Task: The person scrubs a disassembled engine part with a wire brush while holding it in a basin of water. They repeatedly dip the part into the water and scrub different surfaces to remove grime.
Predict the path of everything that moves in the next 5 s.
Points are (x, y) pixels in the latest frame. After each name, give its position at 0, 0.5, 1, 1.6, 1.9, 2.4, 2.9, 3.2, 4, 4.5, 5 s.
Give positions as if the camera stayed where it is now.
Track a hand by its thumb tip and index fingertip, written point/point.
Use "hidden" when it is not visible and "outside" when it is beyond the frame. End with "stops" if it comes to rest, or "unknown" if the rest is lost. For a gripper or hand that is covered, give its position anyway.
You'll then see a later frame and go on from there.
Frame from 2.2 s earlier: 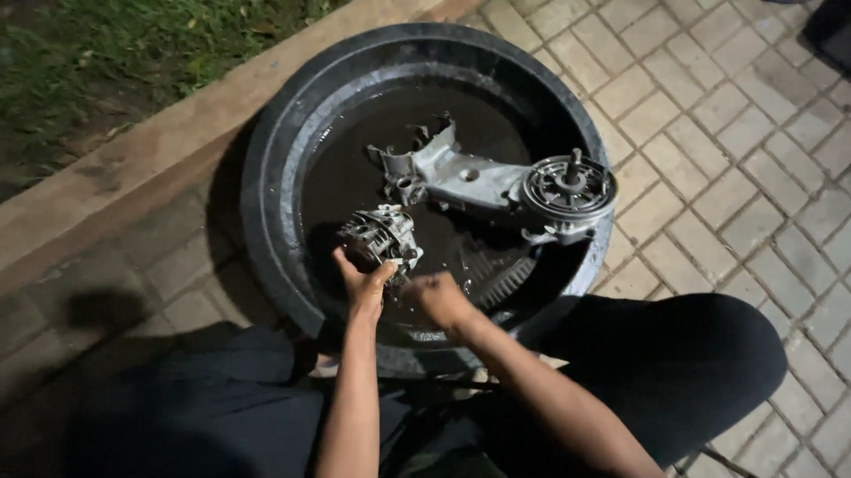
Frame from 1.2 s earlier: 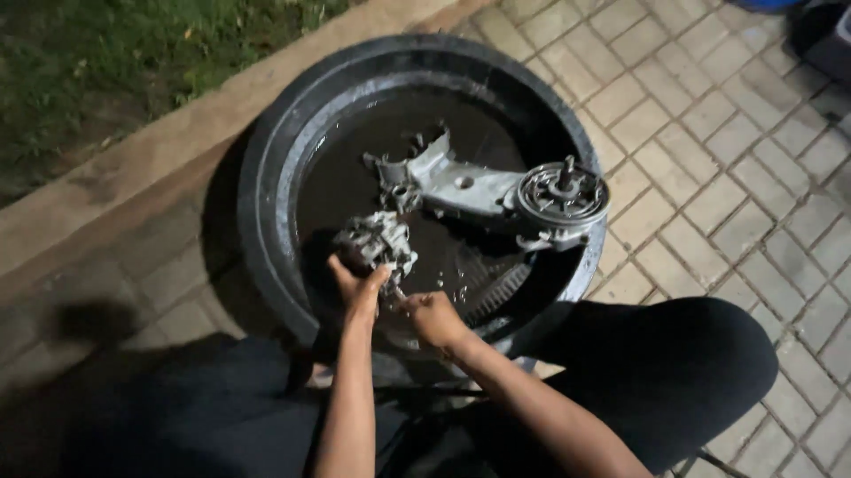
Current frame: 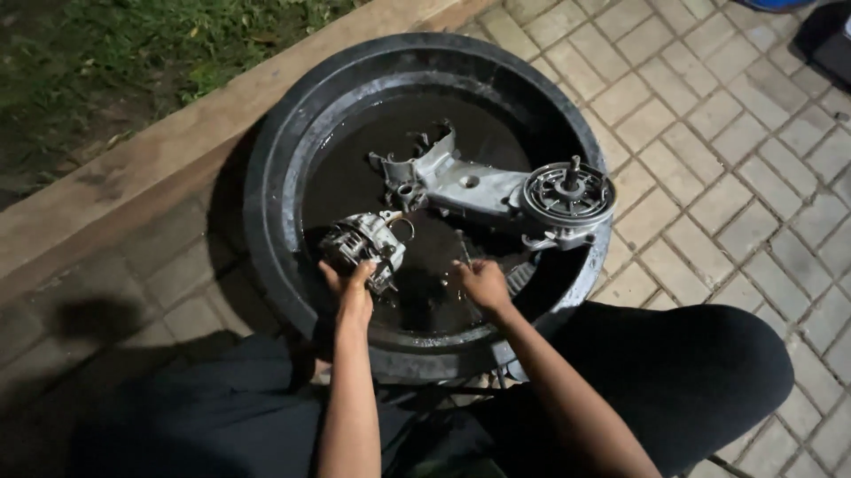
small finned metal cylinder head: (363, 250) (369, 243) (366, 241) (370, 238) (368, 239) (371, 236) (382, 238) (380, 238) stops
small wire brush: (464, 252) (421, 240) hidden hidden hidden (430, 269) (414, 279) (410, 273) (411, 282) (406, 275) (401, 270)
left hand: (380, 253)/(329, 251) (388, 256)/(346, 245) (388, 252)/(344, 243) (389, 250)/(341, 241) (388, 250)/(340, 241) (386, 257)/(336, 250) (402, 262)/(356, 242) (403, 258)/(349, 243) (400, 260)/(350, 241) (397, 263)/(349, 248) (395, 259)/(345, 240)
right hand: (461, 264)/(459, 268) (407, 257)/(401, 263) (438, 257)/(428, 264) (425, 273)/(431, 272) (469, 275)/(467, 277) (434, 272)/(430, 285) (422, 288)/(417, 293) (419, 281)/(414, 284) (415, 289)/(411, 293) (411, 292)/(406, 297) (403, 292)/(396, 296)

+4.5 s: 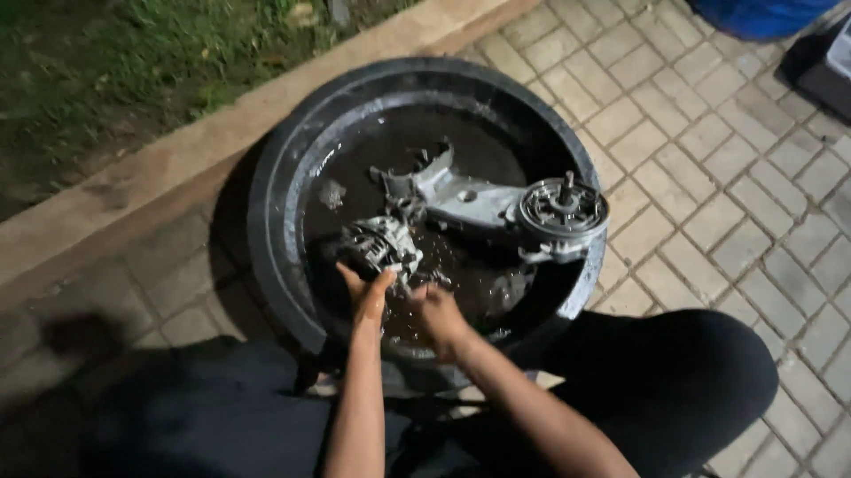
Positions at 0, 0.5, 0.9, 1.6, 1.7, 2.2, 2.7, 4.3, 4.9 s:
left hand: (398, 278)/(351, 263) (397, 275)/(348, 255) (393, 269)/(340, 256) (389, 267)/(347, 251) (394, 273)/(348, 246) (388, 266)/(351, 243) (390, 267)/(351, 247) (396, 266)/(359, 258) (399, 266)/(349, 258)
right hand: (411, 307)/(406, 312) (403, 306)/(397, 310) (407, 309)/(401, 317) (408, 297)/(406, 299) (409, 297)/(405, 298) (396, 303)/(394, 306) (396, 302)/(392, 306) (418, 270)/(411, 281) (418, 290)/(409, 278)

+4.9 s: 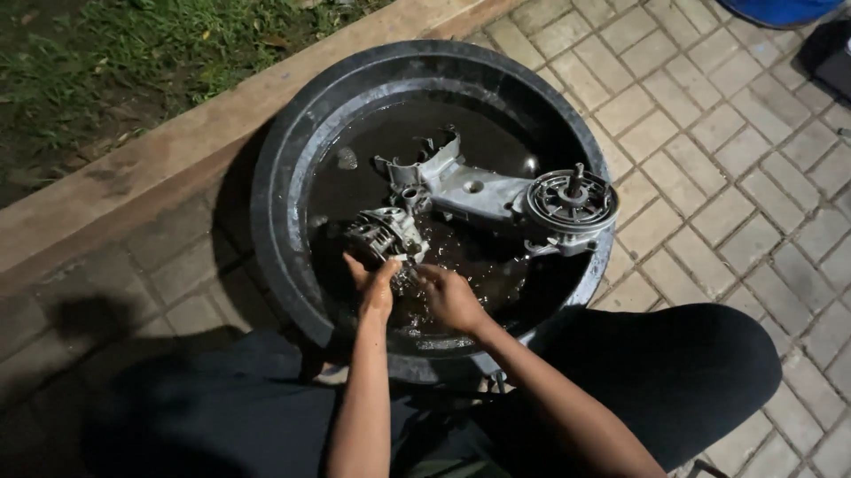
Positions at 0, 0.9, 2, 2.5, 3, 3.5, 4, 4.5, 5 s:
small finned metal cylinder head: (386, 239) (390, 241) (387, 242) (387, 243) (376, 246) (378, 261) stops
small wire brush: (416, 271) (417, 292) hidden hidden hidden hidden (418, 280) (413, 274) (445, 253)
left hand: (403, 256)/(352, 247) (413, 257)/(355, 242) (410, 265)/(360, 242) (410, 264)/(358, 245) (395, 257)/(353, 246) (405, 278)/(364, 254) (401, 283)/(365, 253) (401, 283)/(366, 253) (403, 286)/(370, 259)
right hand: (422, 281)/(413, 269) (422, 289)/(413, 300) (418, 285)/(413, 292) (412, 286)/(404, 295) (430, 291)/(425, 296) (447, 283)/(452, 286) (419, 284)/(419, 288) (419, 278)/(420, 286) (445, 265)/(452, 278)

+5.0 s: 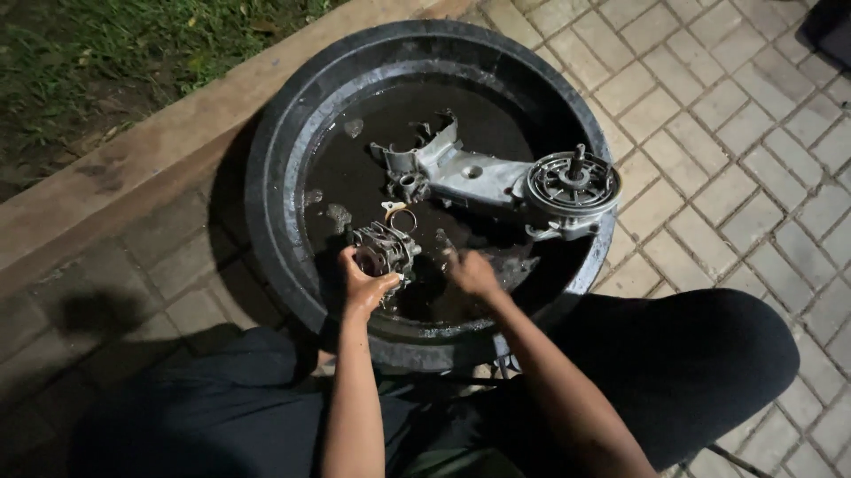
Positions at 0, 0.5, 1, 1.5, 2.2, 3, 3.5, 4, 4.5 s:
small finned metal cylinder head: (383, 251) (374, 259) (381, 243) (392, 202) (369, 179) (381, 178) stops
small wire brush: (445, 244) (422, 252) (420, 217) (455, 176) (440, 242) (424, 219) (420, 227) (414, 233) (424, 229)
left hand: (404, 278)/(370, 252) (389, 290)/(347, 256) (354, 251)/(366, 240) (339, 215)/(362, 197) (344, 189)/(355, 164) (370, 202)/(369, 176) (361, 207)/(359, 184) (367, 212)/(363, 192) (376, 204)/(369, 182)
right hand: (446, 256)/(453, 269) (387, 268)/(390, 273) (397, 260)/(416, 243) (430, 229)/(459, 192) (454, 260)/(453, 264) (432, 238)/(425, 259) (422, 228)/(424, 253) (418, 240)/(424, 258) (430, 253)/(434, 251)

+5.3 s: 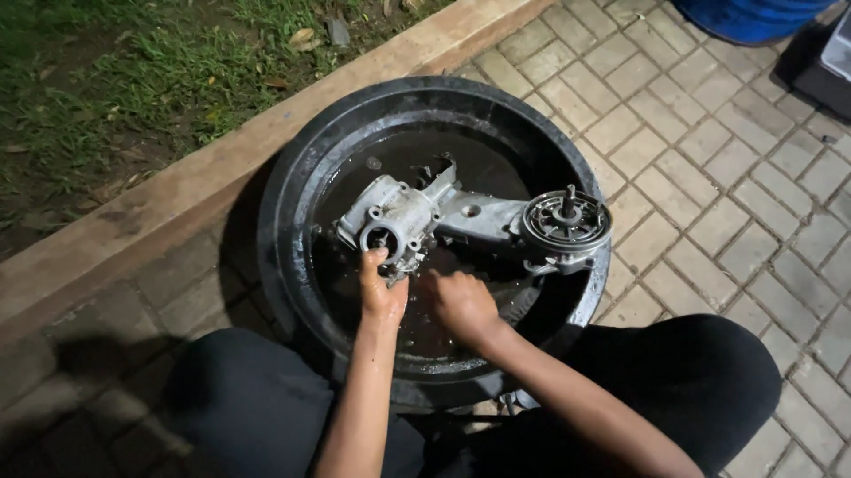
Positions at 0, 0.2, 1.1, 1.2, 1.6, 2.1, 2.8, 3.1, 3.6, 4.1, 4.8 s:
small wire brush: (425, 272) (435, 266) (437, 266) (437, 267) (443, 268) (425, 267) (432, 266) (422, 267) stops
left hand: (393, 244)/(383, 224) (395, 246)/(388, 229) (369, 248)/(367, 231) (370, 249)/(367, 231) (372, 247)/(369, 228) (371, 248)/(369, 227) (357, 250)/(361, 233) (356, 247)/(358, 227) (372, 252)/(371, 234) (380, 251)/(377, 233) (381, 255)/(374, 238)
right hand: (448, 291)/(446, 290) (447, 287)/(440, 274) (438, 291)/(439, 295) (437, 291)/(439, 295) (433, 297)/(432, 292) (431, 284)/(433, 299) (448, 282)/(433, 272) (457, 305)/(437, 273) (449, 309)/(434, 281) (445, 310)/(430, 274) (436, 313)/(425, 271)

